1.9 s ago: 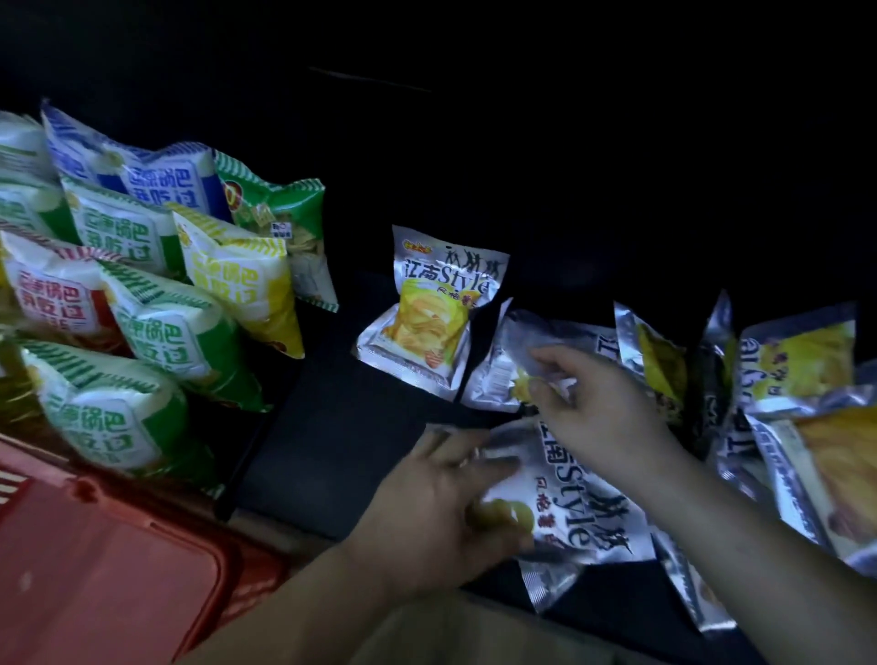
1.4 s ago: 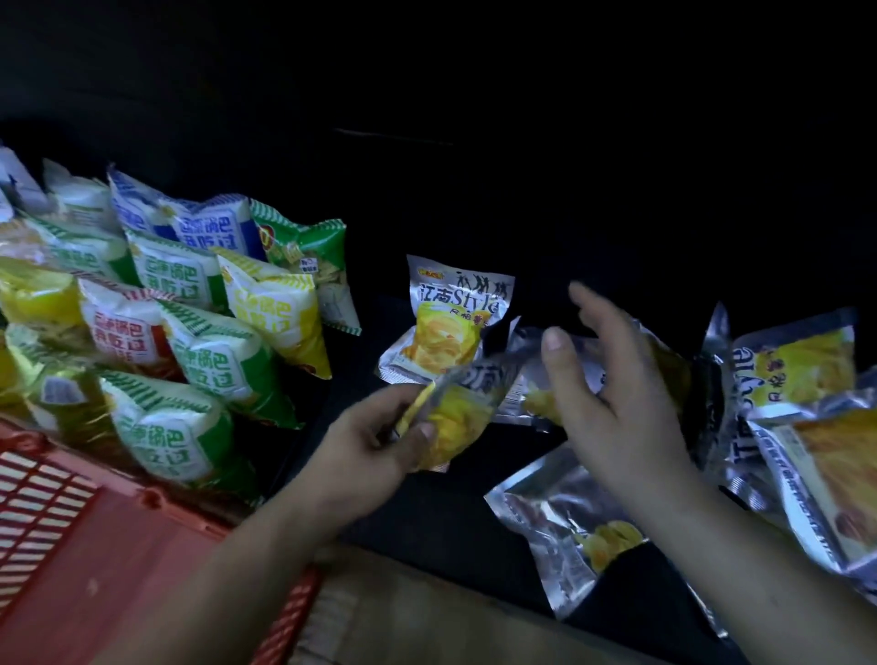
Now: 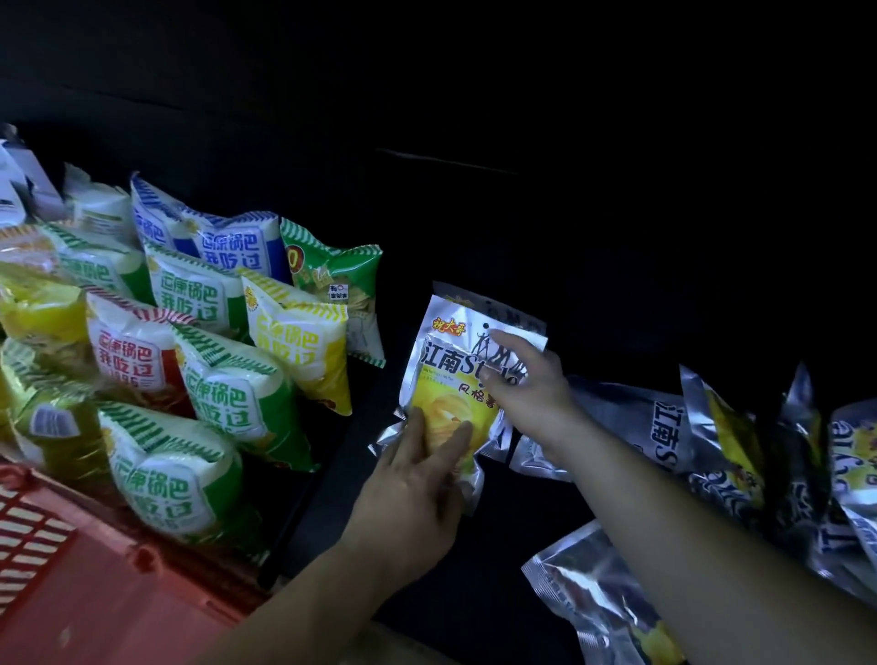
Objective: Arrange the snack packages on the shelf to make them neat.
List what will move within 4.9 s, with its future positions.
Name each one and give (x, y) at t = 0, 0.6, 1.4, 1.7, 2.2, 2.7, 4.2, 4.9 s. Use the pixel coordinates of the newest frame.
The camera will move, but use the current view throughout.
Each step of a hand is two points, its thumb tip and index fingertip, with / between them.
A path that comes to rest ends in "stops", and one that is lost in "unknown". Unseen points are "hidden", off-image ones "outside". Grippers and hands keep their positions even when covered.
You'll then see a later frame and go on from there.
silver and yellow chip packet: (480, 350) (485, 320) (487, 290) stops
silver and yellow chip packet: (462, 388) (475, 371) (468, 376) (467, 378) (479, 361) stops
silver and yellow chip packet: (610, 606) (610, 606) (610, 606) (610, 606) (610, 606) (719, 600) (433, 444) (423, 461)
left hand: (463, 486)/(471, 423) (466, 461)/(471, 387) (447, 447)/(417, 381) (458, 463)/(447, 397) (535, 511)/(539, 482) outside/(677, 577) (407, 485)/(396, 419) (457, 559)/(436, 461)
right hand: (483, 363)/(489, 325) (502, 384)/(503, 323) (453, 434)/(465, 367) (470, 442)/(469, 372) (620, 457)/(613, 429) (718, 543)/(715, 468) (462, 491)/(452, 431) (473, 470)/(453, 435)

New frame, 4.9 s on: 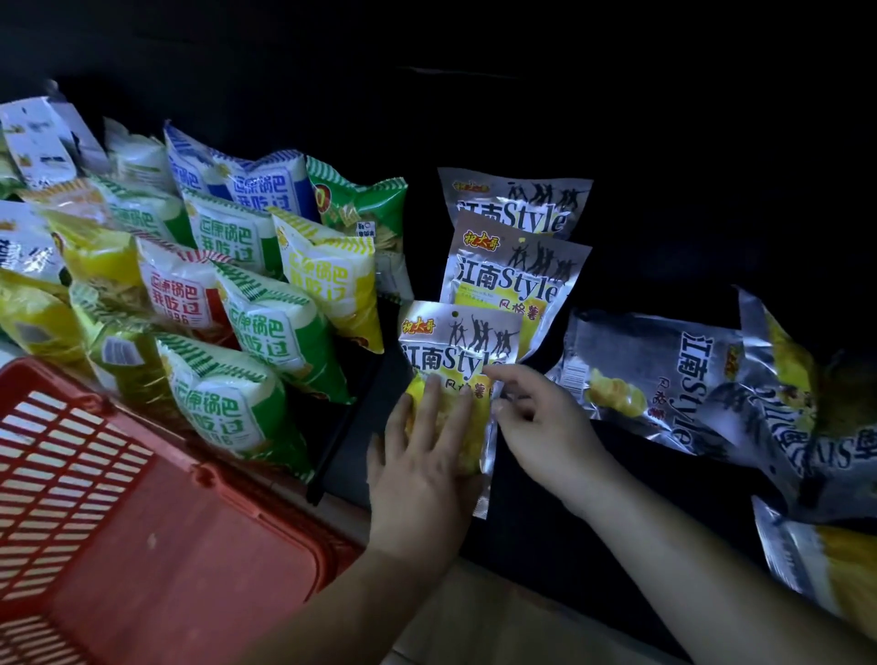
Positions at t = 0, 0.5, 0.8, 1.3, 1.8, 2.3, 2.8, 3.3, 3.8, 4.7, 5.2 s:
silver and yellow chip packet: (452, 391) (470, 389) (460, 389) (450, 390) (450, 390) (450, 390) (450, 390) (450, 390) (450, 390) (486, 329) (471, 303)
silver and yellow chip packet: (655, 380) (655, 380) (655, 380) (684, 376) (667, 336) (526, 388) (432, 429) (434, 426) (432, 419) (451, 428) (457, 402)
left hand: (486, 481)/(465, 390) (501, 468)/(486, 386) (543, 453)/(531, 388) (637, 400)/(650, 357) (629, 379)/(624, 382) (466, 373)/(456, 342) (391, 413)/(374, 371) (402, 404)/(390, 372) (377, 390)/(382, 357) (482, 460)/(468, 361) (484, 430)/(462, 365)
right hand: (501, 398)/(481, 365) (536, 402)/(528, 356) (633, 418)/(622, 393) (730, 452)/(764, 380) (706, 419)/(730, 365) (510, 454)/(525, 400) (441, 499)/(437, 435) (448, 498)/(443, 420) (426, 500)/(432, 403) (517, 337)/(532, 279) (501, 332)/(509, 276)

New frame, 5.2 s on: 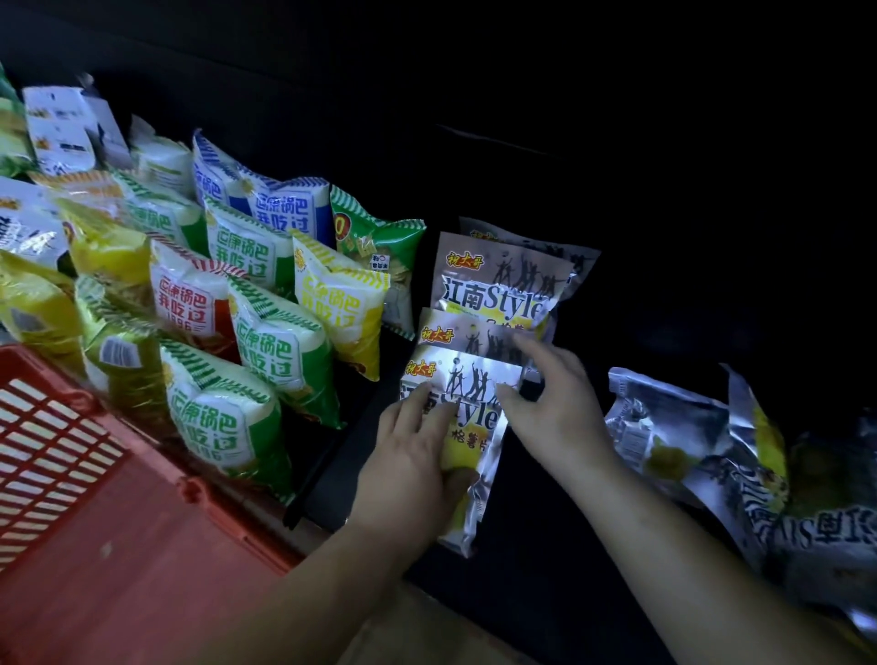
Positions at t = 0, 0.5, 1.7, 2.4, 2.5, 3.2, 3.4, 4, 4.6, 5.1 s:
silver and yellow chip packet: (449, 441) (434, 475) (426, 465) (433, 468) stops
silver and yellow chip packet: (754, 466) (754, 466) (754, 466) (792, 483) (793, 485) (767, 480) (754, 469) (693, 482) (692, 530) (669, 515)
left hand: (473, 473)/(458, 405) (451, 502)/(455, 427) (509, 515)/(508, 445) (670, 448)/(654, 418) (751, 465)/(740, 456) (743, 469)/(745, 474) (744, 440)/(751, 445) (708, 495)/(781, 485) (632, 455)/(595, 451) (598, 462)/(645, 441)
right hand: (501, 379)/(513, 327) (485, 431)/(487, 379) (597, 451)/(599, 401) (828, 537)/(824, 469) (869, 534)/(854, 470) (784, 522)/(791, 467) (744, 556)/(778, 468) (816, 454)/(847, 360) (743, 470)/(821, 453) (710, 508)/(730, 480)

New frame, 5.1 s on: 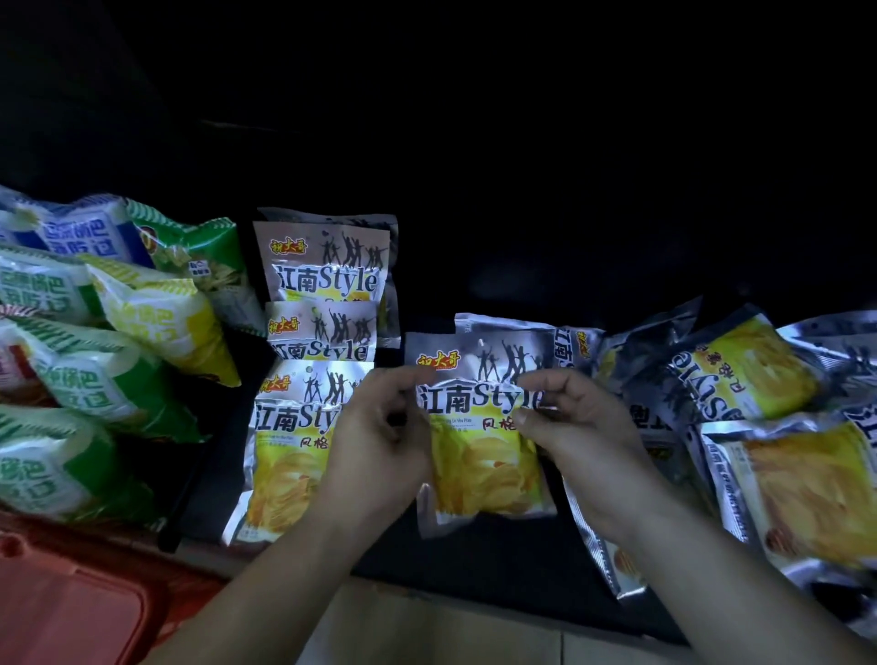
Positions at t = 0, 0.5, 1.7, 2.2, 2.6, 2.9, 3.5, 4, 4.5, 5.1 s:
silver and yellow chip packet: (480, 432) (479, 430) (448, 433) (472, 419) (416, 415) (416, 415) (416, 415) (416, 415) (416, 415) (489, 309)
silver and yellow chip packet: (528, 343) (528, 343) (534, 352) (553, 299) (564, 316) (499, 357) (485, 434) (477, 484) (462, 453) (465, 392)
left hand: (415, 405)/(442, 375) (506, 495)/(492, 406) (477, 498)/(450, 429) (486, 452)/(451, 383) (546, 408)/(539, 344) (485, 400)/(491, 361) (432, 429)/(439, 436) (416, 457)/(409, 473) (470, 504)/(470, 436) (453, 451)/(470, 417)
right hand: (510, 417)/(515, 388) (513, 399)/(503, 384) (538, 390)/(541, 344) (580, 342)/(551, 309) (562, 360)/(542, 300) (559, 378)/(574, 327) (528, 439)/(532, 418) (515, 492)/(506, 432) (497, 457)/(504, 390) (498, 375)/(521, 351)

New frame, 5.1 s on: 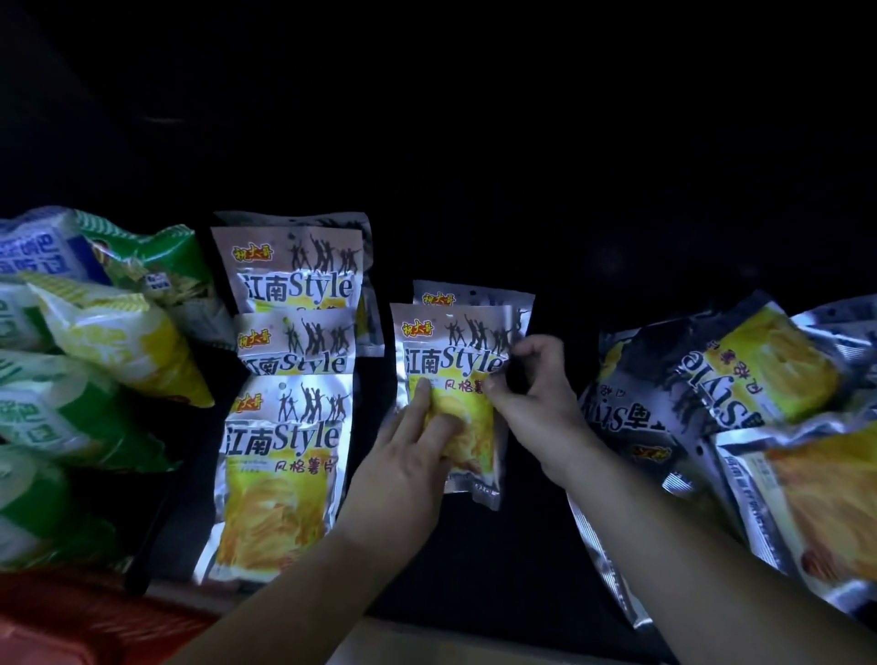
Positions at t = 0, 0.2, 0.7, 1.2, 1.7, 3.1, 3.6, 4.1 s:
silver and yellow chip packet: (473, 308) (472, 302) (461, 263) (457, 260) (463, 259) (470, 299) (454, 248) (479, 258)
silver and yellow chip packet: (452, 400) (451, 398) (466, 353) (462, 350) (470, 351) (460, 414) (457, 354) (472, 368)
left hand: (442, 465)/(458, 428) (439, 464)/(466, 433) (452, 422)/(475, 374) (456, 415)/(449, 368) (454, 416)/(438, 345) (461, 449)/(449, 378) (457, 398)/(444, 323) (481, 420)/(471, 345)
right hand: (487, 380)/(510, 353) (487, 379)/(515, 347) (480, 373)/(477, 293) (480, 377)/(489, 302) (481, 406)/(502, 330) (492, 327)/(516, 325) (502, 307)/(496, 278) (487, 342)/(503, 305)

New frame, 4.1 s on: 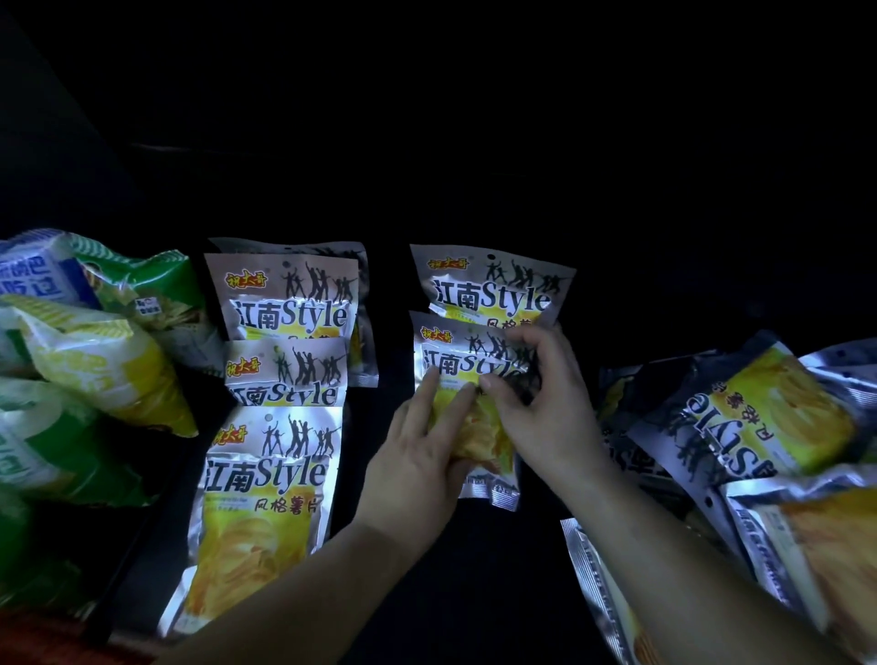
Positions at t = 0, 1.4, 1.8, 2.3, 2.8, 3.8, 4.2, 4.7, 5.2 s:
silver and yellow chip packet: (469, 404) (461, 378) (464, 380) (453, 382) (449, 384) (467, 359) (461, 367) stops
silver and yellow chip packet: (617, 603) (617, 603) (617, 603) (617, 603) (617, 603) (617, 603) (617, 603) (706, 632) (654, 572)
left hand: (477, 460)/(468, 381) (443, 443)/(438, 372) (438, 462)/(450, 391) (438, 465)/(429, 388) (438, 459)/(434, 382) (449, 443)/(432, 370) (498, 476)/(500, 410) outside/(760, 615) outside
right hand: (484, 378)/(501, 340) (480, 448)/(493, 393) (477, 474)/(494, 408) (465, 470)/(487, 423) (462, 450)/(472, 414) (484, 425)/(504, 361) (537, 468)/(541, 461) outside outside

